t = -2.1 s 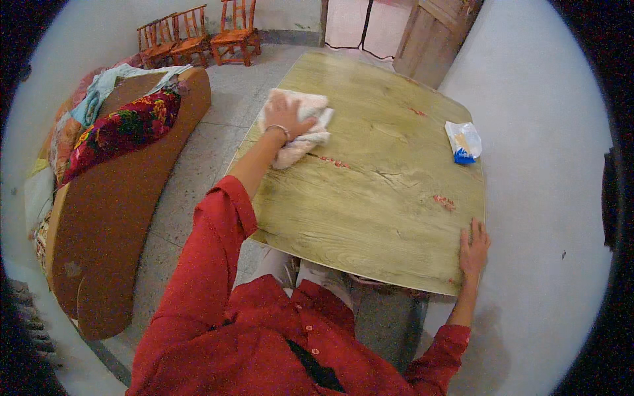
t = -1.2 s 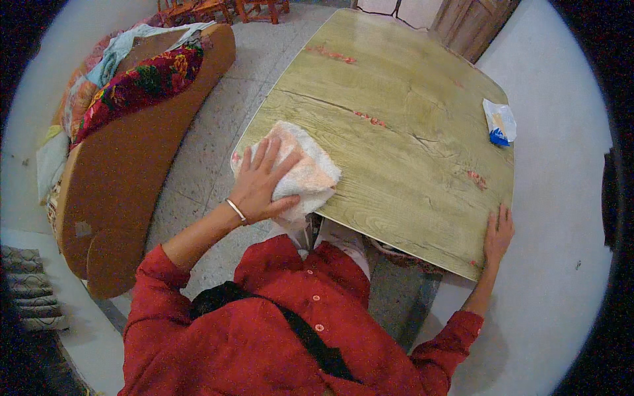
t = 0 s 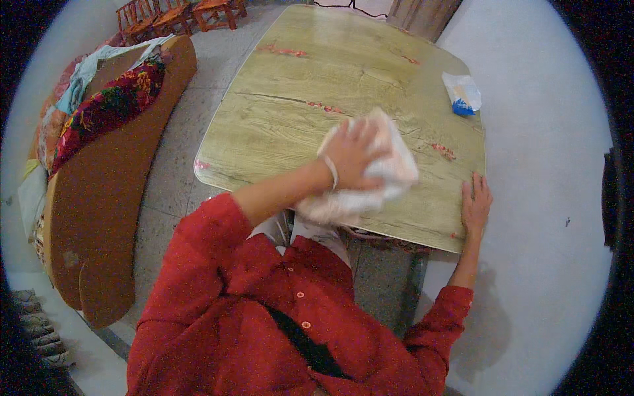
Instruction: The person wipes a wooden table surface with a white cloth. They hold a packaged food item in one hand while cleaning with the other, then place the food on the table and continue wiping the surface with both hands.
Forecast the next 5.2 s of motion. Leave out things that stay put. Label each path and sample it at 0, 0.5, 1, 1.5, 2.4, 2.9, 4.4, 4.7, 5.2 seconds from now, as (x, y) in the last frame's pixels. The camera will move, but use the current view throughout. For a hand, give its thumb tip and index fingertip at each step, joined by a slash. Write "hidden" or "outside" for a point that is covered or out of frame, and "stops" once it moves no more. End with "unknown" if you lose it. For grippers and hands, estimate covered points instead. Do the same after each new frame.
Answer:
white and peach cloth: (365, 165) (317, 166) (267, 155) (340, 187) (318, 187) (258, 140) (250, 110) (260, 128) (271, 104)
left hand: (371, 172)/(378, 137) (336, 165)/(336, 126) (276, 155)/(275, 119) (350, 190)/(368, 150) (330, 197)/(350, 155) (270, 139)/(263, 102) (263, 111)/(254, 88) (275, 147)/(274, 116) (298, 108)/(285, 86)

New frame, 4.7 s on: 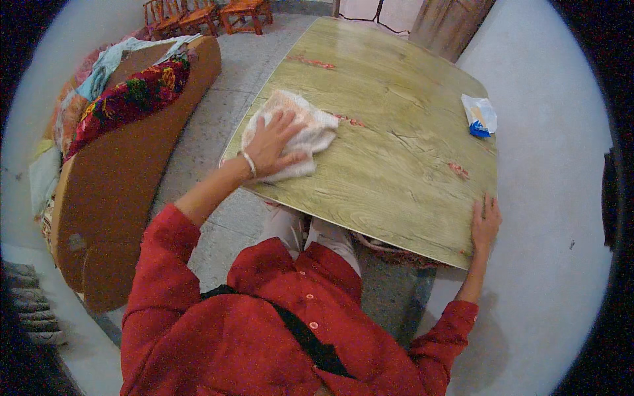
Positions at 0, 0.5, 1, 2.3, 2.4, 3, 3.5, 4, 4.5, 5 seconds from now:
white and peach cloth: (287, 135) (298, 112) (280, 107) (287, 85) (303, 80) (268, 133) (257, 157) (382, 189) (298, 113) (330, 173)
left hand: (300, 155)/(302, 124) (324, 119)/(313, 96) (307, 114)/(300, 90) (311, 84)/(301, 68) (329, 81)/(318, 63) (290, 146)/(295, 120) (276, 171)/(281, 144) (396, 217)/(412, 193) (328, 117)/(322, 93) (342, 198)/(357, 171)

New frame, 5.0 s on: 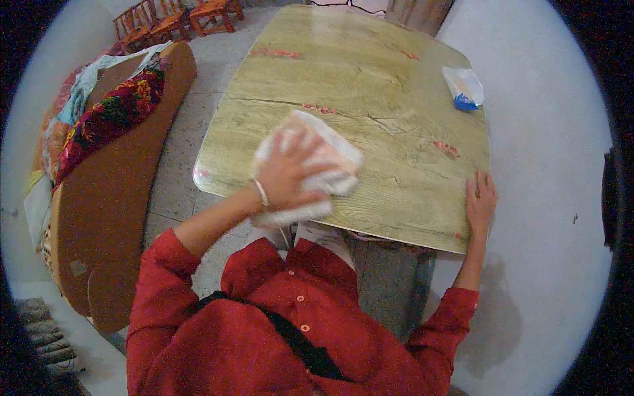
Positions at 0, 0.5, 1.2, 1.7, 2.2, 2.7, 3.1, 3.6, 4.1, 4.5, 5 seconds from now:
white and peach cloth: (305, 167) (281, 105) (271, 124) (249, 97) (363, 111) (289, 117) (336, 173) (380, 158) (311, 122) (382, 186) (297, 112)
left hand: (321, 192)/(334, 161) (307, 108)/(299, 85) (300, 129)/(295, 102) (274, 94)/(264, 74) (388, 132)/(390, 103) (314, 130)/(316, 101) (350, 201)/(370, 171) (396, 182)/(408, 153) (342, 136)/(342, 106) (397, 221)/(416, 194) (327, 125)/(324, 96)
right hand: (471, 183)/(481, 171) (365, 295)/(359, 261) (243, 388)/(234, 378) (486, 191)/(498, 186) (484, 187)/(492, 188) (481, 186)/(491, 189) (483, 185)/(491, 191) (480, 183)/(490, 185) (484, 185)/(492, 190) (483, 183)/(488, 189) (483, 180)/(492, 184)

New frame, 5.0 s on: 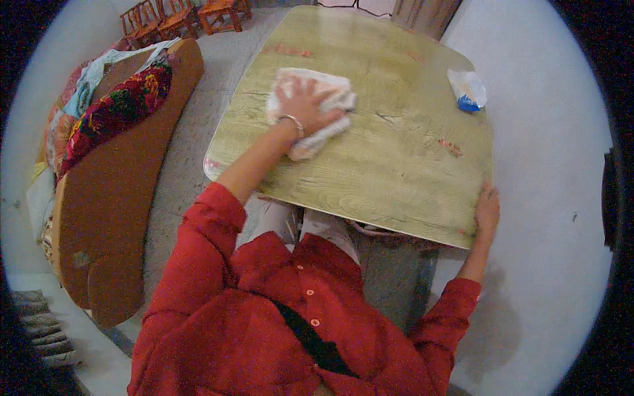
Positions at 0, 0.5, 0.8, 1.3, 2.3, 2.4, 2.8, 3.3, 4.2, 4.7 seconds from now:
white and peach cloth: (310, 109) (290, 126) (336, 162) (299, 128) (269, 108) (281, 99) (286, 140) (339, 131) (383, 163) (282, 110)
left hand: (339, 123)/(336, 95) (317, 142)/(320, 112) (352, 184)/(363, 152) (323, 137)/(320, 108) (297, 112)/(293, 88) (308, 103)/(301, 80) (306, 153)/(314, 124) (359, 148)/(366, 118) (395, 194)/(414, 171) (308, 119)/(305, 92)
right hand: (487, 183)/(494, 188) (484, 189)/(492, 191) (485, 185)/(494, 187) (484, 181)/(491, 184) (486, 189)/(493, 194) (485, 185)/(492, 189) (489, 196)/(492, 199) (487, 190)/(494, 193) (484, 192)/(488, 195) (489, 188)/(492, 190)

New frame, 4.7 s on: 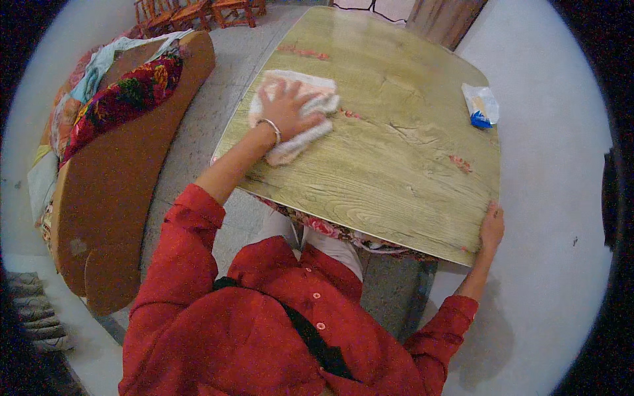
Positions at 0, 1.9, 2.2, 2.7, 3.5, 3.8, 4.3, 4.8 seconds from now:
white and peach cloth: (292, 113) (321, 133) (294, 130) (341, 81) (343, 112) (317, 161) (363, 149) (302, 108)
left hand: (319, 123)/(317, 95) (338, 148)/(342, 115) (314, 145)/(319, 114) (368, 87)/(361, 64) (367, 130)/(371, 101) (328, 184)/(343, 156) (379, 176)/(392, 146) (330, 116)/(325, 89)

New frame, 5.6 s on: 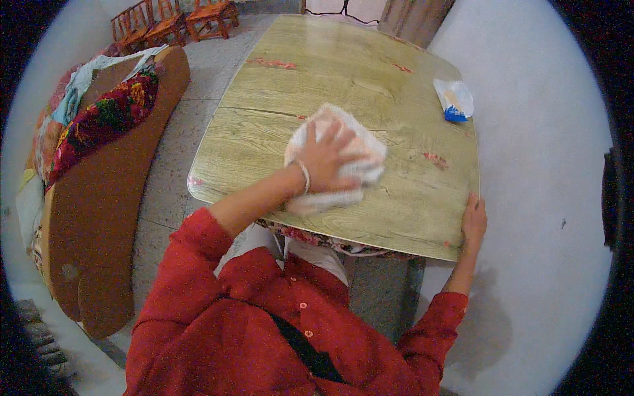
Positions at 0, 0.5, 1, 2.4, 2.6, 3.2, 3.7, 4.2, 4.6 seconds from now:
white and peach cloth: (334, 158) (282, 118) (266, 138) (271, 99) (321, 136) (312, 88) (293, 177) (303, 150) (253, 122)
left hand: (354, 183)/(366, 153) (310, 123)/(306, 95) (288, 148)/(289, 116) (301, 101)/(290, 78) (346, 158)/(352, 126) (341, 92)/(332, 68) (305, 212)/(323, 180) (325, 170)/(331, 138) (282, 123)/(275, 98)

